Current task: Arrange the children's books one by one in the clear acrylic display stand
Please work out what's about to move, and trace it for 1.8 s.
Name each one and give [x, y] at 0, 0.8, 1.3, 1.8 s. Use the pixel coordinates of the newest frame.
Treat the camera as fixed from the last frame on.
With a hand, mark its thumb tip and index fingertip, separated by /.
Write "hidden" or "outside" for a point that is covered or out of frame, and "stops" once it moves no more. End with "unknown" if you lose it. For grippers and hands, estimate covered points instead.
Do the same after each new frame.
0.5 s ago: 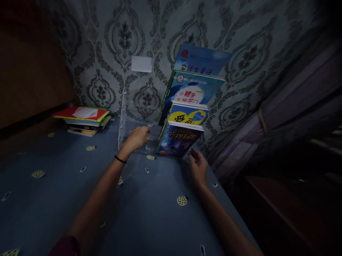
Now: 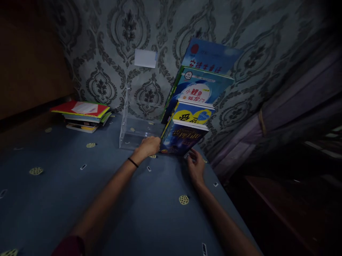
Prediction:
left hand: [159, 145]/[159, 146] [160, 141]/[158, 142] [160, 133]/[162, 130] [174, 112]/[174, 102]
right hand: [188, 156]/[189, 149] [187, 155]/[188, 157] [184, 154]/[189, 166] [221, 107]/[216, 104]

